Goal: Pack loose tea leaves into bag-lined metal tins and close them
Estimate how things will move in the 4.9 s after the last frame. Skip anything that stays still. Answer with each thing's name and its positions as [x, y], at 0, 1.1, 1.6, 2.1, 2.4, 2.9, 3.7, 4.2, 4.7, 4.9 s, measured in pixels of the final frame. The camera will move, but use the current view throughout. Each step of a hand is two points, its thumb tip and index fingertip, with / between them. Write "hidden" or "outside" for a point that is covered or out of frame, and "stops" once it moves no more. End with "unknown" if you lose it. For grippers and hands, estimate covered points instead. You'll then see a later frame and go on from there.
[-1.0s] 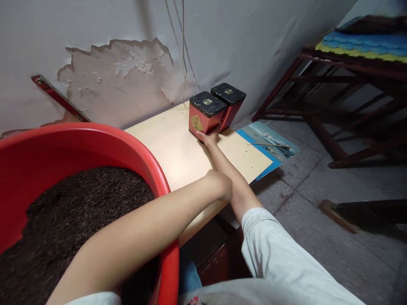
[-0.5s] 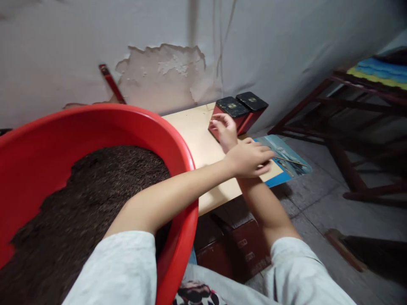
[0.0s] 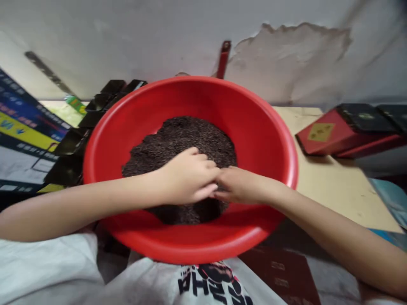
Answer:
open red tea tin: hidden hidden [122, 93] [183, 123] [184, 129] [190, 136] [183, 133] [182, 135] [185, 133] [186, 133]
black and gold tin lid: hidden hidden hidden hidden [176, 131] [145, 100] [143, 134] stops
right hand: [210, 192]/[206, 184] [176, 169]/[178, 158] [165, 119]/[167, 111] [203, 130]/[195, 123] [205, 133]/[198, 124] [210, 131]/[202, 124] [203, 133]/[197, 127] [200, 136]/[195, 129] [202, 133]/[197, 128] [204, 134]/[198, 128]

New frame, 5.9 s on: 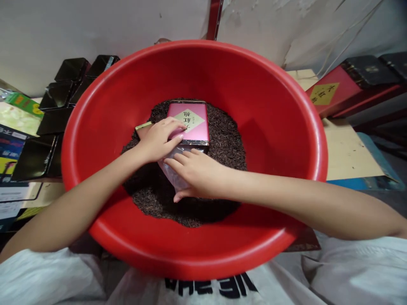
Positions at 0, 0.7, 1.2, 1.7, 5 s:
open red tea tin: [188, 124] [185, 122] [186, 122] [197, 132] [175, 125]
clear plastic liner bag: [175, 168] [197, 145] [185, 137] [187, 115] hidden
left hand: [182, 136]/[186, 129] [192, 154]/[191, 147] [170, 133]/[175, 136] [164, 136]/[175, 145] unknown
right hand: [175, 191]/[167, 164] [192, 126]/[185, 133] [196, 150]/[193, 116] [212, 105]/[206, 108] [190, 146]/[183, 109]

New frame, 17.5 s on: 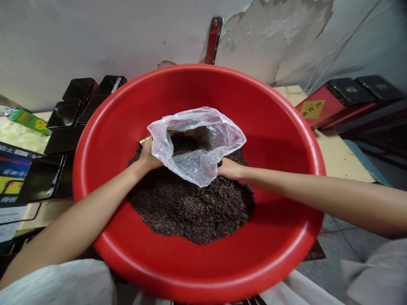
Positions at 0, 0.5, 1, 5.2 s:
open red tea tin: hidden [183, 135] [177, 142] [182, 135]
clear plastic liner bag: hidden [192, 125] [185, 139] [195, 123]
handful of tea leaves: hidden [247, 170] [165, 113] hidden

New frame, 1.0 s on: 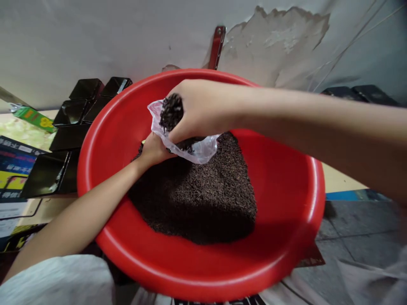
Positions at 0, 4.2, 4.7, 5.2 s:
open red tea tin: [180, 142] [185, 135] [188, 141] [192, 146]
clear plastic liner bag: [188, 140] [198, 125] [200, 134] [202, 142]
right hand: [175, 134]/[178, 127] [206, 207]/[200, 197] unknown

